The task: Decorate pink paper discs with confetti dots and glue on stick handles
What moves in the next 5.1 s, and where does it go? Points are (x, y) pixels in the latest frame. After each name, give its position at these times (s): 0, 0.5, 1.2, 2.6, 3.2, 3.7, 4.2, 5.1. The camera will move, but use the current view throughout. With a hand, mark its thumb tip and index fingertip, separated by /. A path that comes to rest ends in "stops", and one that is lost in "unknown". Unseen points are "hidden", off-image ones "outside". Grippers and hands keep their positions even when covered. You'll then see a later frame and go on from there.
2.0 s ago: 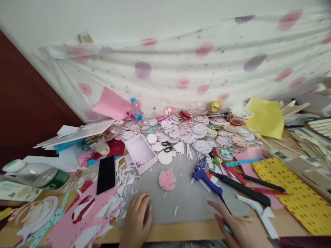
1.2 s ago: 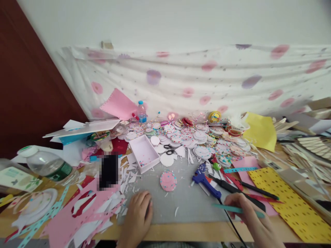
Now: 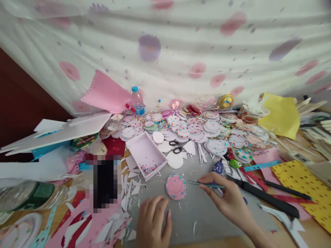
teal tweezers: (206, 185) (195, 183) (213, 174) (198, 175) (199, 174) (191, 201) (161, 214) (182, 187)
blue hot glue gun: (221, 172) (221, 172) (221, 172) (221, 172) (221, 172) (221, 172) (221, 172) (264, 161)
left hand: (165, 212)/(169, 201) (175, 195)/(180, 193) (184, 200)/(181, 186) (177, 177)/(178, 178) (176, 175)/(177, 178) (185, 191)/(187, 205) (160, 197)/(161, 208) (183, 178)/(180, 188)
right hand: (202, 184)/(202, 184) (191, 182)/(188, 184) (206, 172)/(206, 174) (195, 177)/(195, 175) (196, 175)/(196, 176) (202, 212)/(189, 209) (234, 197)/(233, 181) (229, 169)/(234, 165)

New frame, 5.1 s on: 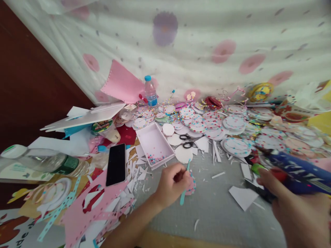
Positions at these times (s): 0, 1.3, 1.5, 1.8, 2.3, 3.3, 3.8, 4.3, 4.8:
teal tweezers: (185, 183) (186, 188) (186, 188) (187, 188) (180, 191) (214, 187) (208, 171) (204, 172) (203, 173)
blue hot glue gun: (303, 172) (228, 175) (228, 175) (229, 176) (223, 171) (233, 186) stops
left hand: (187, 173)/(182, 182) (187, 180)/(184, 188) (187, 180)/(184, 188) (187, 180)/(184, 188) (178, 175)/(175, 187) (182, 166)/(181, 183) (177, 175)/(175, 183) (180, 180)/(179, 182) (180, 180)/(180, 181)
right hand: (247, 174)/(255, 170) (215, 175)/(219, 167) (215, 175)/(218, 166) (215, 175)/(219, 166) (227, 182)/(231, 167) (203, 176)/(206, 183) (199, 165)/(204, 169) (198, 167)/(202, 171) (196, 168)/(199, 173)

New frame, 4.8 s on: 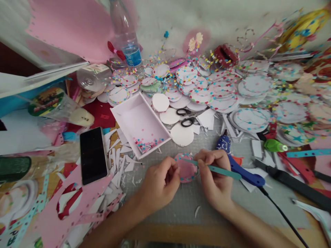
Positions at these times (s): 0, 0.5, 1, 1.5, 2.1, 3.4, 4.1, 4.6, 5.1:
teal tweezers: (213, 168) (215, 167) (217, 167) (255, 175) (221, 170) (220, 171) (306, 158) (182, 144) (174, 144)
white confetti tray: (140, 125) (140, 125) (140, 125) (140, 125) (140, 125) (140, 125) (141, 127) (149, 129) (146, 129)
left hand: (177, 172)/(178, 174) (177, 172)/(178, 174) (177, 171)/(177, 173) (176, 169)/(175, 173) (175, 167)/(173, 173) (174, 169)/(177, 172) (158, 158)/(157, 149) (159, 164)/(164, 161) (158, 163)/(163, 160)
right hand: (201, 160)/(208, 167) (202, 159)/(210, 166) (204, 159)/(212, 165) (244, 162)/(246, 168) (199, 165)/(200, 173) (200, 166)/(206, 181) outside/(267, 146) (174, 146)/(171, 142) (173, 146)/(175, 152)

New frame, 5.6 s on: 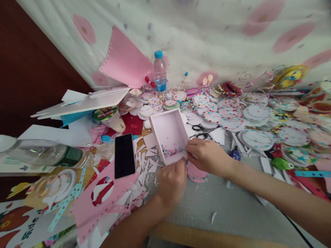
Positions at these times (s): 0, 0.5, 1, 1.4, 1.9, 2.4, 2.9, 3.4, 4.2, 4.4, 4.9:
teal tweezers: (187, 151) (252, 176) (271, 212) (261, 220) (257, 219) (259, 220) (207, 212) (194, 184) (201, 200) stops
blue hot glue gun: (236, 156) (236, 156) (236, 156) (236, 156) (236, 156) (236, 156) (236, 156) (296, 175) (245, 175) stops
left hand: (181, 162)/(184, 161) (178, 158)/(179, 153) (215, 193)/(216, 184) (216, 197)/(218, 203) (215, 199)/(219, 207) (221, 199)/(223, 207) (204, 186)/(202, 204) (195, 166)/(191, 180) (202, 185)/(193, 199) stops
right hand: (190, 151)/(191, 156) (239, 174)/(234, 172) (262, 208)/(249, 207) (252, 217)/(241, 216) (247, 215)/(241, 217) (250, 216)/(245, 213) (247, 197)/(240, 176) (299, 197)/(292, 172) (232, 178)/(234, 177) (234, 181)/(237, 184) (234, 182)/(237, 185)

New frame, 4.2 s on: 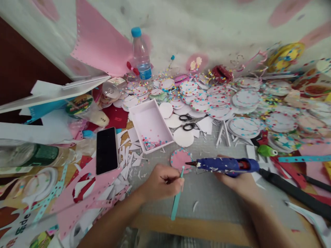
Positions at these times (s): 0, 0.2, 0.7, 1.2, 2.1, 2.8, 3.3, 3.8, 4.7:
teal tweezers: (178, 194) (178, 194) (177, 192) (176, 193) (177, 192) (183, 183) (210, 167) (197, 169) (197, 169)
blue hot glue gun: (226, 166) (226, 167) (226, 167) (225, 167) (227, 155) (232, 159) stops
left hand: (181, 179)/(171, 193) (181, 179)/(172, 193) (180, 178)/(171, 192) (180, 178)/(171, 192) (179, 173)/(179, 188) (178, 161)/(171, 177) (169, 161)/(171, 168) (177, 162)/(176, 167) (177, 163)/(177, 167)
right hand: (213, 169)/(215, 168) (214, 172)/(217, 175) (215, 173)/(218, 176) (214, 172)/(217, 175) (233, 166)/(234, 151) (179, 176)/(178, 187) (203, 160)/(210, 166) (191, 163)/(197, 169) (190, 163)/(196, 168)

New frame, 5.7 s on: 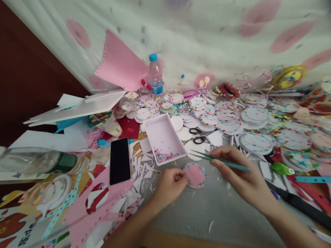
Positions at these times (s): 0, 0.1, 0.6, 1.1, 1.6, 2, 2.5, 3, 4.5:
teal tweezers: (222, 161) (212, 154) (180, 152) (211, 151) (219, 171) (223, 174) (224, 176) (233, 173) (228, 179)
left hand: (189, 177)/(190, 182) (188, 177)/(190, 183) (186, 176)/(190, 183) (183, 170)/(186, 179) (194, 175)/(191, 175) (195, 176)/(193, 176) (195, 177)/(194, 179) (194, 182)/(197, 186) (194, 181)/(195, 184)
right hand: (213, 161)/(210, 158) (198, 155)/(196, 152) (178, 152)/(176, 153) (203, 152)/(202, 152) (218, 170)/(214, 171) (222, 173)/(219, 172) (222, 176)/(218, 174) (231, 170)/(228, 171) (226, 176)/(227, 175)

